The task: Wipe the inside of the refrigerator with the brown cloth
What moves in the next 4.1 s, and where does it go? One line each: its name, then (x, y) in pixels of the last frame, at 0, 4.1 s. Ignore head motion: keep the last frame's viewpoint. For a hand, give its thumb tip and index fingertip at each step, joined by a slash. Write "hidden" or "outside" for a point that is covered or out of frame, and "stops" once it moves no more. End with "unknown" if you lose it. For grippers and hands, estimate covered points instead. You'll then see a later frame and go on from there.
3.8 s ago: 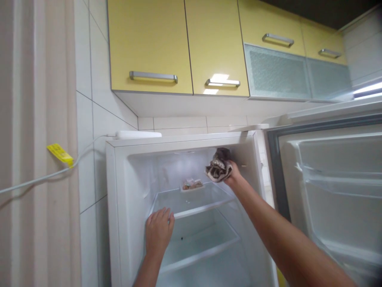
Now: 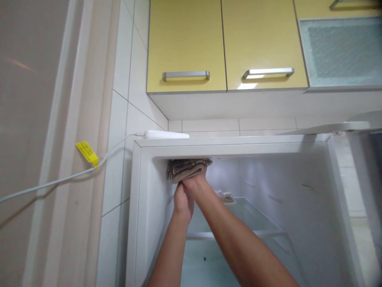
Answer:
brown cloth: (188, 169) (283, 161)
left hand: (184, 178)/(189, 172) (252, 152)/(273, 137)

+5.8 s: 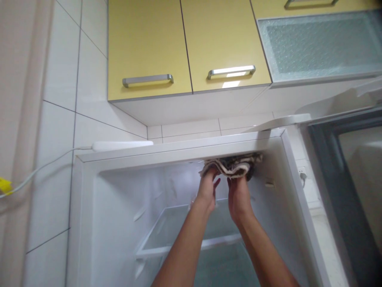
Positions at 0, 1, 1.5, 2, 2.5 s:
brown cloth: (232, 167) (202, 169) (193, 169) (160, 176) (176, 178)
left hand: (216, 167)/(219, 166) (167, 267)/(166, 247) (169, 271)/(168, 248) (165, 266)/(167, 248) (162, 266)/(165, 247)

